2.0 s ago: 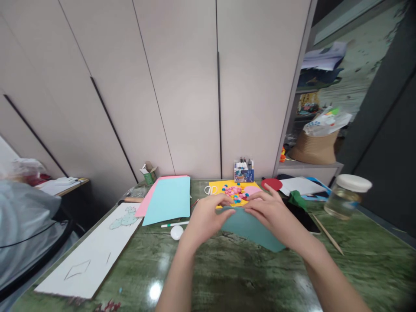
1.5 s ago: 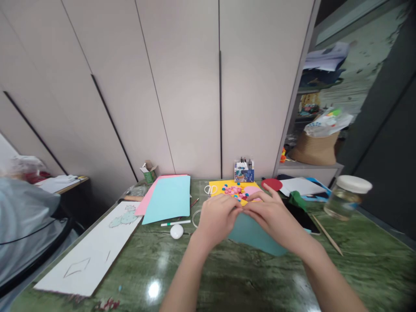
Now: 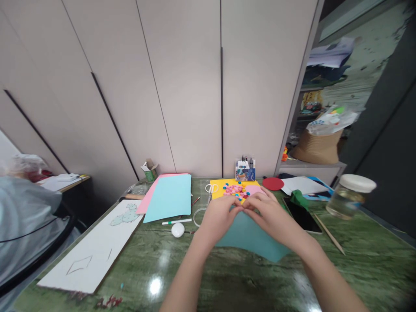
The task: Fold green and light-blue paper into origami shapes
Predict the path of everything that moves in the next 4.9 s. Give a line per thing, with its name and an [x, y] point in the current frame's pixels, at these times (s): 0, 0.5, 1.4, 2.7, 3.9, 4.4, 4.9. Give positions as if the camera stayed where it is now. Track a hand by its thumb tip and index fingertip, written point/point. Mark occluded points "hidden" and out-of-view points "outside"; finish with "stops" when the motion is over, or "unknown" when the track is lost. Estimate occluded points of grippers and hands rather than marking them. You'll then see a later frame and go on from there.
light-blue paper sheet: [250, 236] [246, 218] [243, 221] [261, 220] [231, 222] [240, 224] [242, 225]
left hand: [242, 208]/[243, 209] [231, 198]/[230, 200] [231, 202]/[231, 204] [215, 198]/[216, 198] [219, 203]/[216, 208] [238, 209]/[236, 212] [238, 209]/[234, 212]
right hand: [245, 209]/[245, 212] [261, 204]/[261, 207] [249, 204]/[248, 205] [263, 206]/[262, 209] [277, 205]/[276, 209] [251, 209]/[247, 208] [261, 207]/[259, 211]

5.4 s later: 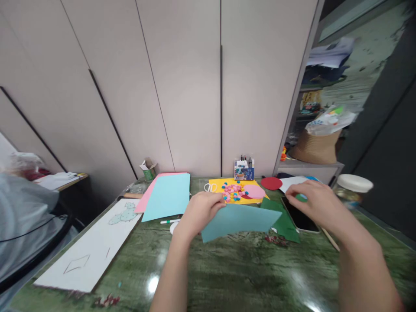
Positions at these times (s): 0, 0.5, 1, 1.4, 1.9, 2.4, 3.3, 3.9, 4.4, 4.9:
light-blue paper sheet: [239, 220] [243, 221] [248, 225] [251, 229] [255, 230] [271, 225] [240, 230] [231, 222] [240, 221] [244, 223]
left hand: [226, 204]/[223, 208] [233, 208]/[232, 208] [243, 211]/[243, 213] [236, 210]/[240, 212] [242, 212]/[242, 216] [220, 205]/[222, 209] [240, 216]/[234, 218] [228, 209]/[225, 211] [231, 211]/[228, 212] [241, 213]/[241, 212]
right hand: [287, 196]/[286, 198] [255, 209]/[255, 211] [247, 209]/[249, 211] [254, 209]/[256, 213] [255, 210]/[256, 215] [284, 203]/[282, 207] [246, 216]/[245, 219] [268, 207]/[267, 210] [264, 208]/[260, 205] [248, 208]/[248, 210]

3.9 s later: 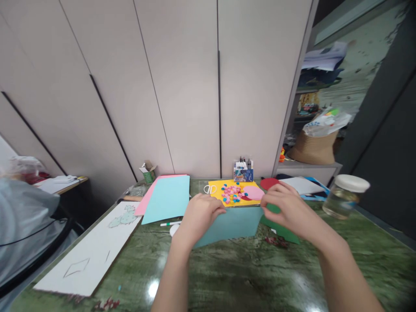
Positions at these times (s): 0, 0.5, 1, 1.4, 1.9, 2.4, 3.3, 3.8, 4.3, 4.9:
light-blue paper sheet: [230, 224] [238, 222] [243, 223] [249, 224] [263, 219] [258, 219] [244, 209] [233, 221] [243, 221] [251, 224]
left hand: [226, 211]/[223, 213] [229, 213]/[227, 214] [240, 214]/[239, 213] [241, 213]/[241, 215] [223, 207]/[227, 210] [231, 206]/[232, 199] [215, 200]/[216, 202] [227, 208]/[226, 210] [229, 210]/[229, 205] [231, 209]/[233, 213]
right hand: [266, 208]/[265, 211] [261, 209]/[258, 206] [246, 209]/[247, 211] [247, 211]/[249, 214] [271, 203]/[271, 206] [266, 204]/[267, 206] [282, 200]/[282, 203] [250, 208]/[247, 204] [250, 207]/[250, 208] [256, 207]/[257, 209]

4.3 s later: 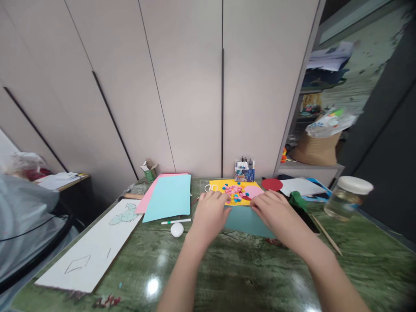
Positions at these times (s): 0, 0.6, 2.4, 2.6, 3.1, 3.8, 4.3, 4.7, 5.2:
light-blue paper sheet: [245, 221] [253, 224] [259, 220] [259, 220] [259, 220] [256, 224] [246, 224] [239, 218] [246, 220]
left hand: [231, 210]/[231, 204] [234, 209]/[236, 212] unknown
right hand: [253, 207]/[253, 208] [259, 206]/[259, 209] [272, 203]/[273, 208] [273, 203]/[273, 208] [273, 203]/[273, 210] [264, 207]/[265, 212] [250, 210]/[249, 213] [281, 199]/[280, 203] [255, 206]/[254, 206]

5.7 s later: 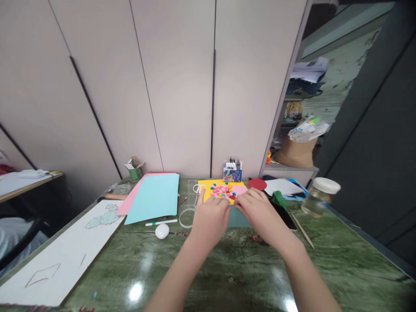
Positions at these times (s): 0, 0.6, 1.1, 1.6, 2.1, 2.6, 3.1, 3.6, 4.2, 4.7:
light-blue paper sheet: [237, 218] [244, 207] [232, 220] [224, 223] [222, 207] [232, 224] [235, 222] [243, 206] stops
left hand: [228, 207]/[229, 207] [205, 196]/[208, 198] [224, 205]/[226, 208] [221, 206]/[222, 212] [206, 201]/[207, 206] [223, 210]/[230, 210] [214, 208]/[219, 211] [198, 193]/[203, 193] [210, 196]/[209, 182] [213, 198]/[213, 189]
right hand: [236, 206]/[237, 207] [259, 194]/[260, 198] [237, 204]/[238, 207] [244, 205]/[244, 209] [268, 196]/[266, 197] [237, 209]/[234, 210] [247, 208]/[246, 212] [265, 196]/[263, 200] [260, 195]/[259, 198] [260, 194]/[258, 196]

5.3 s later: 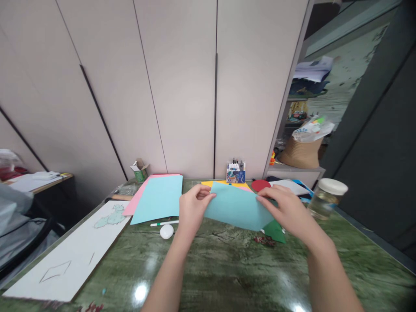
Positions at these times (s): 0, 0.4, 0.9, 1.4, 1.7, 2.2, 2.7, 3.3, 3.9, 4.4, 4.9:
light-blue paper sheet: [239, 207] [229, 220] [218, 227] [220, 249] [225, 249] [226, 243] [230, 247] [239, 231] [238, 228] [235, 232] [229, 232]
left hand: [214, 194]/[211, 192] [213, 192]/[213, 193] [216, 195]/[216, 199] [231, 210]/[229, 217] [229, 210]/[229, 215] [231, 213]/[232, 217] [233, 212]/[235, 216] [213, 202]/[210, 203] [207, 197]/[207, 200] [203, 196]/[203, 199] [201, 205]/[202, 199]
right hand: [260, 198]/[259, 201] [245, 222]/[252, 232] [229, 245]/[233, 245] [237, 211]/[234, 213] [237, 211]/[235, 213] [240, 213]/[238, 215] [241, 213]/[239, 213] [259, 199]/[259, 202] [265, 196]/[263, 199] [265, 193]/[263, 196] [271, 198]/[273, 201]

